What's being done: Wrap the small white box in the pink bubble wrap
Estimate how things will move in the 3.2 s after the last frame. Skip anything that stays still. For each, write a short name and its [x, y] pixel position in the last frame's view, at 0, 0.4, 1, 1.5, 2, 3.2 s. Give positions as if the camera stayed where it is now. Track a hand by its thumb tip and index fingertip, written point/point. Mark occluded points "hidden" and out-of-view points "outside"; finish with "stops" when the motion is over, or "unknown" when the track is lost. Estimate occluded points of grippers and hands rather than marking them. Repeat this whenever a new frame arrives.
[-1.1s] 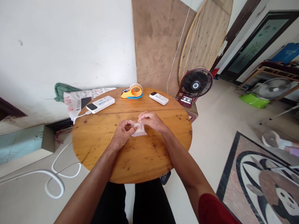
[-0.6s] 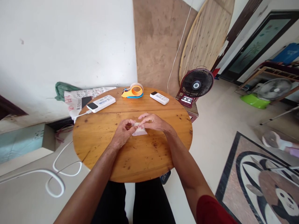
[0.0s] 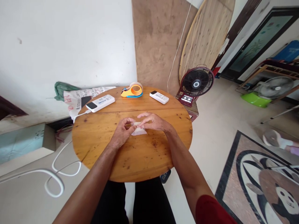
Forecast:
left hand: [137, 126]/[134, 121] [138, 127]/[135, 117] [138, 127]/[137, 123] [139, 127]/[138, 122] [139, 126]/[138, 126] [137, 127]/[133, 117]
right hand: [140, 127]/[138, 128] [140, 128]/[138, 128] [142, 121]/[140, 122] [141, 123]/[140, 125] [140, 124]/[140, 125] [137, 123]/[139, 124]

